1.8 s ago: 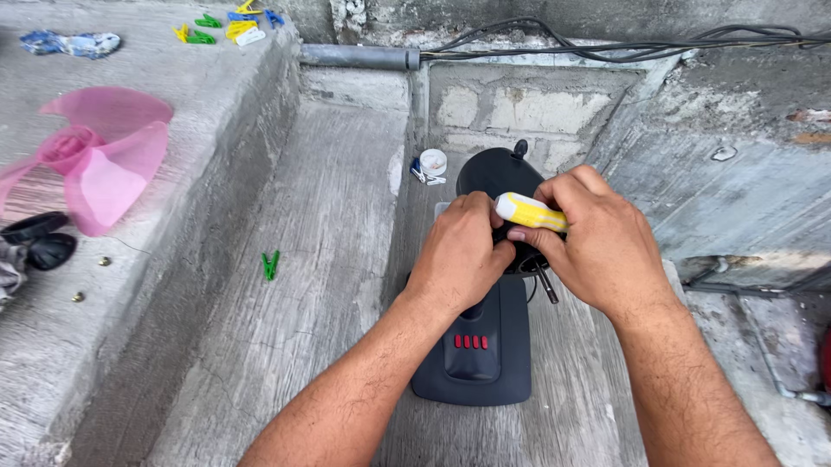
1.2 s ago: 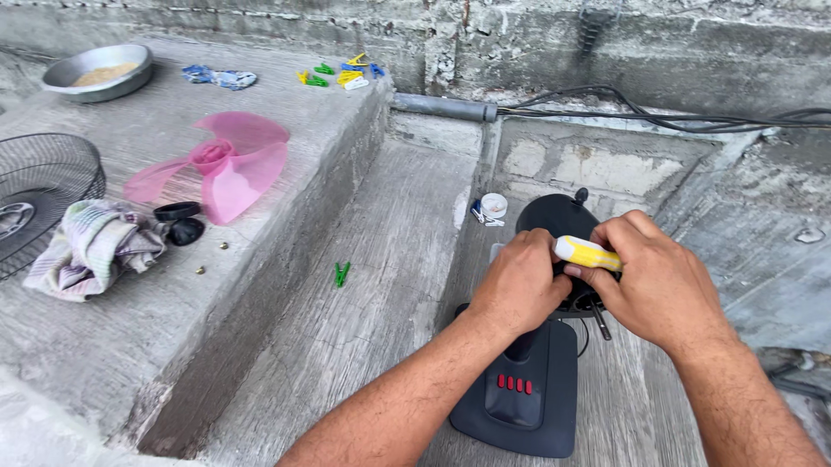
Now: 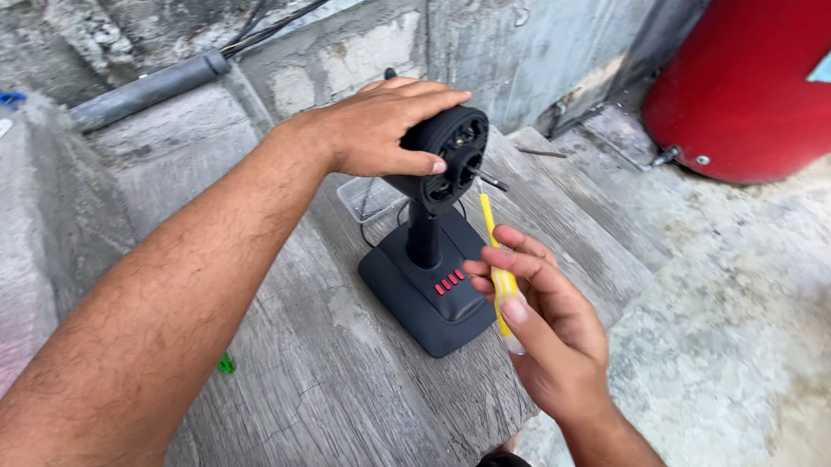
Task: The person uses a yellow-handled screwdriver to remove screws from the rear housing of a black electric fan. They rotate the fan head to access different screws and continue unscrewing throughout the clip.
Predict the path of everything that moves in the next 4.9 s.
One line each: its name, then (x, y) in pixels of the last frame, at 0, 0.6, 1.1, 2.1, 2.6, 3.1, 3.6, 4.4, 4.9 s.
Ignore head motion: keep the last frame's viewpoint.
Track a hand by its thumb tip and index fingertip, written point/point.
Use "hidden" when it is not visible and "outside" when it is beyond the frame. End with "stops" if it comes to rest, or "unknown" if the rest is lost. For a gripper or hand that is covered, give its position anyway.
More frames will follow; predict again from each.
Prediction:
yellow-handled screwdriver: (503, 279) (468, 245) (418, 283) outside (352, 60) (354, 87) (347, 108) outside (469, 45)
black electric fan body: (435, 188) (440, 186) (429, 172) (429, 144) (443, 144) (447, 136) (454, 136) (422, 133) (428, 145)
left hand: (435, 172)/(466, 92) (451, 156)/(458, 93) (422, 143)/(459, 80) (448, 161)/(421, 157) (449, 152)/(425, 158) (460, 145)/(431, 154) (454, 144)/(425, 148) (443, 154)/(416, 162) (444, 147)/(359, 133)
right hand: (509, 300)/(489, 251) (466, 254)/(450, 247) (416, 224)/(408, 225) (420, 37)/(430, 74) (386, 119)/(375, 80) (384, 132)/(366, 107) (394, 127)/(389, 135) (406, 37)/(399, 23) (446, 120)/(472, 93)

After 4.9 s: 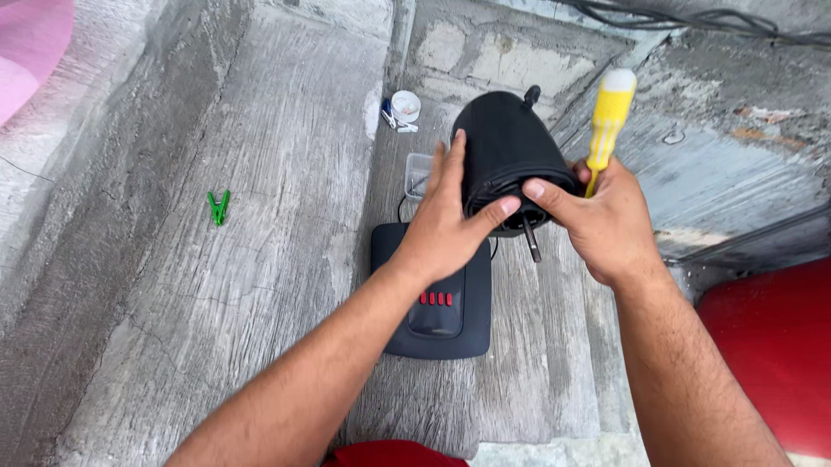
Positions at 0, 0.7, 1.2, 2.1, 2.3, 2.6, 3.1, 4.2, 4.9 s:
yellow-handled screwdriver: (602, 140) (625, 132) (577, 71) (521, 27) (507, 36) (484, 51) (494, 37) (471, 67) (470, 40)
black electric fan body: (500, 188) (527, 190) (526, 179) (520, 175) (522, 170) (519, 172) (509, 177) stops
left hand: (510, 201)/(455, 131) (512, 185)/(505, 137) (506, 179)/(489, 158) (510, 182)/(489, 165) (513, 180)/(486, 160) (514, 185)/(488, 174) (510, 189)/(488, 179) (515, 194)/(488, 181) (511, 189)/(485, 174)
right hand: (531, 181)/(571, 179) (610, 142)/(597, 171) (583, 18)/(579, 30) (498, 28)/outside (485, 42)/(502, 7) (469, 62)/(480, 19) (480, 60)/(505, 25) (488, 95)/(493, 54) (465, 64)/outside

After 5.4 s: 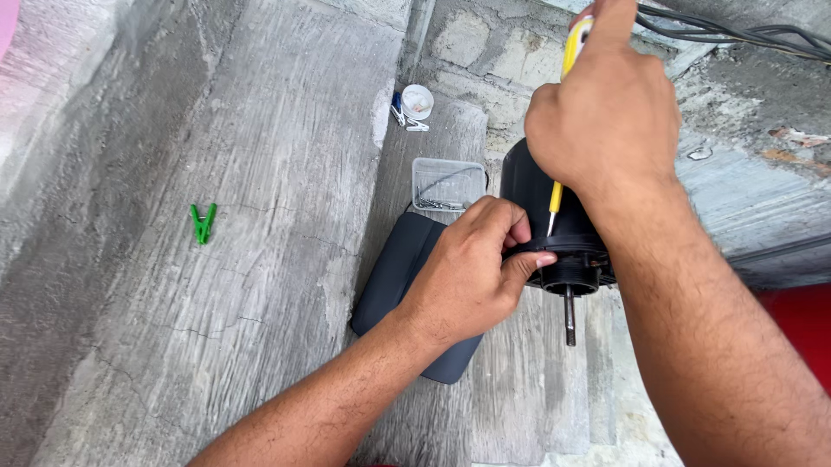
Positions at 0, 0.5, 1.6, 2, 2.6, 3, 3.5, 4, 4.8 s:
yellow-handled screwdriver: (573, 58) (554, 203) (588, 65) (730, 196) (729, 428) (723, 464) (478, 402) (490, 334) (560, 279)
black electric fan body: (545, 233) (543, 239) (544, 241) (565, 244) (573, 271) (568, 269) (533, 290) (535, 276) (534, 283)
left hand: (549, 260)/(516, 244) (554, 260)/(525, 240) (554, 260)/(523, 233) (547, 265)/(522, 236) (537, 265)/(547, 217) (513, 251)/(584, 192) (487, 286)/(640, 263) (496, 237)/(631, 266) (536, 320)/(582, 263)
right hand: (562, 89)/(603, 7) (546, 128)/(579, 81) (578, 74)/(616, 1) (781, 168)/outside (697, 406)/(734, 382) (654, 431)/(743, 443) (477, 449)/(495, 421) (490, 342)/(463, 342) (510, 305)/(541, 270)

